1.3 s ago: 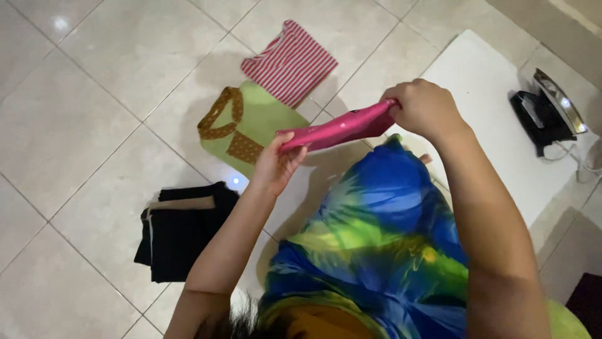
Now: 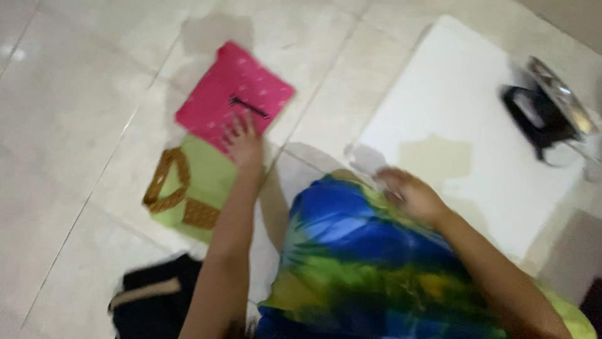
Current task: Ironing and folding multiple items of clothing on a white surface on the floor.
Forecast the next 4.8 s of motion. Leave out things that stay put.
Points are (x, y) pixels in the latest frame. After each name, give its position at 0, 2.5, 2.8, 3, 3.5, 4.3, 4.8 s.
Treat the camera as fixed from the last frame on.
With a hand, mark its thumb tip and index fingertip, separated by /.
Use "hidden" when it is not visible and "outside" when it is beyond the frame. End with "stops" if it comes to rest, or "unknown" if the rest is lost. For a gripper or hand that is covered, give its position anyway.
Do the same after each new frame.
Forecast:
pink floral shirt with zipper: (235, 97) (303, 108) stops
left hand: (264, 130)/(244, 107) (484, 181)/(488, 172) outside outside (556, 315)/(568, 293) outside outside

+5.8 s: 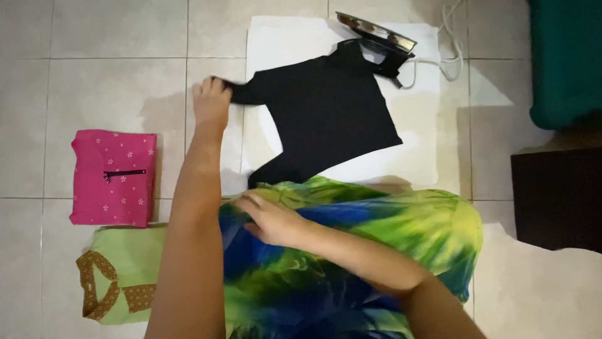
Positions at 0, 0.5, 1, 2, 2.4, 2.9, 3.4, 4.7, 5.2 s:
black tank top: (325, 118) (315, 105) (320, 106) (331, 114) (318, 115) (316, 131) (310, 120) (307, 114) (309, 110)
black corded clothes iron: (378, 44) (378, 44) (386, 36) (426, 51) (424, 52) (317, 72) (292, 68) (339, 100) (348, 114)
left hand: (224, 100)/(229, 95) (317, 170)/(317, 142) (321, 177)/(321, 150) (323, 45)/(319, 31) (258, 79)/(249, 76) (242, 103)/(228, 101) (204, 102)/(199, 100) (201, 101)/(200, 99) (291, 155)/(287, 111)
right hand: (260, 220)/(239, 193) (372, 88)/(368, 71) (385, 71)/(383, 58) (397, 84)/(403, 68) (395, 81)/(404, 68) (310, 104)/(333, 86) (297, 85)/(321, 70) (342, 117)/(364, 98) (342, 132)/(366, 114)

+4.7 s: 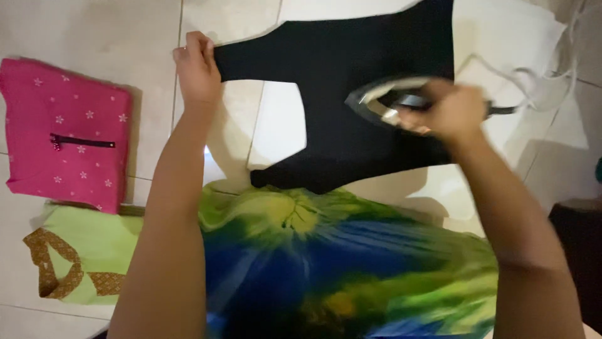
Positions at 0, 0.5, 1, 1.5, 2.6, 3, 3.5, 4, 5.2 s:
black tank top: (353, 99) (359, 99) (355, 95) (363, 86) (359, 101) (368, 112) (368, 112) (358, 106) (366, 136)
black corded clothes iron: (409, 105) (408, 119) (421, 134) (356, 149) (450, 143) (412, 105) (500, 76) (509, 78) (509, 78)
left hand: (208, 45)/(206, 41) (322, 149)/(330, 92) (268, 163)/(246, 139) (251, 170)/(239, 161) (248, 178)/(241, 161) (350, 139)/(343, 106) (357, 152)/(362, 118) (245, 71)/(224, 40) (261, 138)/(269, 120)
right hand: (398, 118)/(432, 98) (392, 138)/(428, 121) (408, 151)/(443, 134) (336, 186)/(363, 160) (433, 149)/(467, 145) (405, 102)/(438, 101) (511, 47)/(551, 47) (424, 19)/(422, 18) (441, 117)/(437, 99)

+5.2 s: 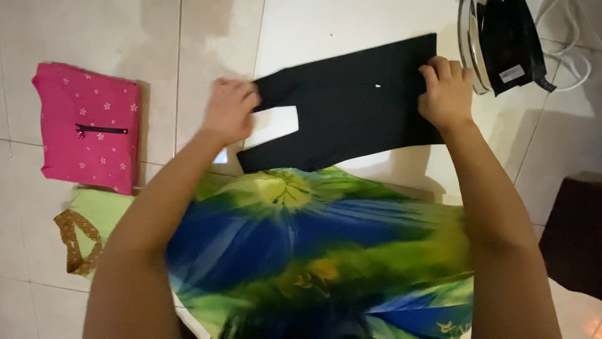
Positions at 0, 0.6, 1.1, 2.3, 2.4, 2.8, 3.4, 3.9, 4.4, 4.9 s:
black tank top: (348, 108) (355, 106) (354, 98) (345, 89) (346, 90) (317, 106) (340, 99) (340, 99) (340, 99) (354, 93)
black corded clothes iron: (500, 45) (500, 45) (500, 45) (489, 42) (489, 42) (355, 98) (353, 93) (411, 83) (497, 38) (509, 39)
left hand: (251, 116)/(259, 99) (321, 172)/(317, 146) (304, 150)/(306, 141) (272, 162)/(267, 149) (267, 157)/(267, 148) (246, 132)/(239, 110) (279, 139)/(256, 93) (279, 140)/(257, 95) (276, 141)/(254, 96) (277, 125)/(262, 87)
right hand: (427, 90)/(421, 72) (428, 125)/(450, 107) (438, 108)/(432, 116) (499, 17)/outside (502, 10)/outside (339, 89)/(372, 84) (327, 86)/(363, 81) (396, 65)/(432, 69) (495, 11)/(527, 13) (422, 80)/(444, 72)

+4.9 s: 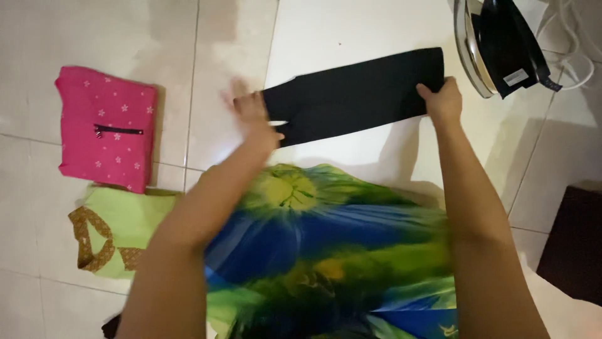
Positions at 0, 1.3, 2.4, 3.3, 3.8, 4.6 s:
black tank top: (353, 98) (314, 109) (236, 118) (236, 118) (302, 105) (337, 83)
black corded clothes iron: (499, 49) (499, 49) (311, 111) (419, 54) (465, 62) (465, 62)
left hand: (278, 125)/(265, 88) (279, 93)/(273, 95) (177, 117)/(168, 110) (310, 137)/(321, 110) (280, 125)/(297, 95) (302, 91)/(319, 91)
right hand: (418, 87)/(439, 81) (330, 119)/(339, 91) (292, 139)/(311, 112) (404, 30)/(438, 29) (357, 88)/(378, 80) (346, 119)/(342, 102)

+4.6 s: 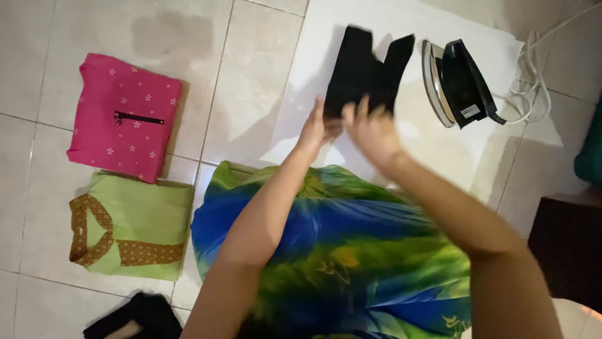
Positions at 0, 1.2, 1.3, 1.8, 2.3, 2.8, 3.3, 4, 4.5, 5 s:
black tank top: (365, 80) (353, 96) (353, 96) (353, 110) (359, 105) (361, 114) (370, 87) (344, 128) (343, 135) (343, 134)
black corded clothes iron: (456, 85) (361, 133) (372, 113) (395, 76) (450, 60) (450, 60) (450, 60) (450, 60) (450, 60) (429, 72)
left hand: (319, 98)/(332, 102) (306, 144)/(290, 147) (326, 153)/(311, 155) (339, 151)/(318, 153) (334, 135)/(316, 133) (347, 119)/(337, 117) (350, 101)/(336, 92) (333, 125)/(313, 118) (332, 123)/(311, 111) (258, 105)/(238, 91)
right hand: (359, 123)/(356, 108) (343, 139)/(371, 126) (354, 123)/(379, 107) (375, 72)/(404, 64) (411, 88)/(423, 85) (361, 124)/(366, 121) (390, 97)/(385, 93) (366, 122)/(377, 118) (381, 104)/(394, 86) (421, 53)/(438, 54)

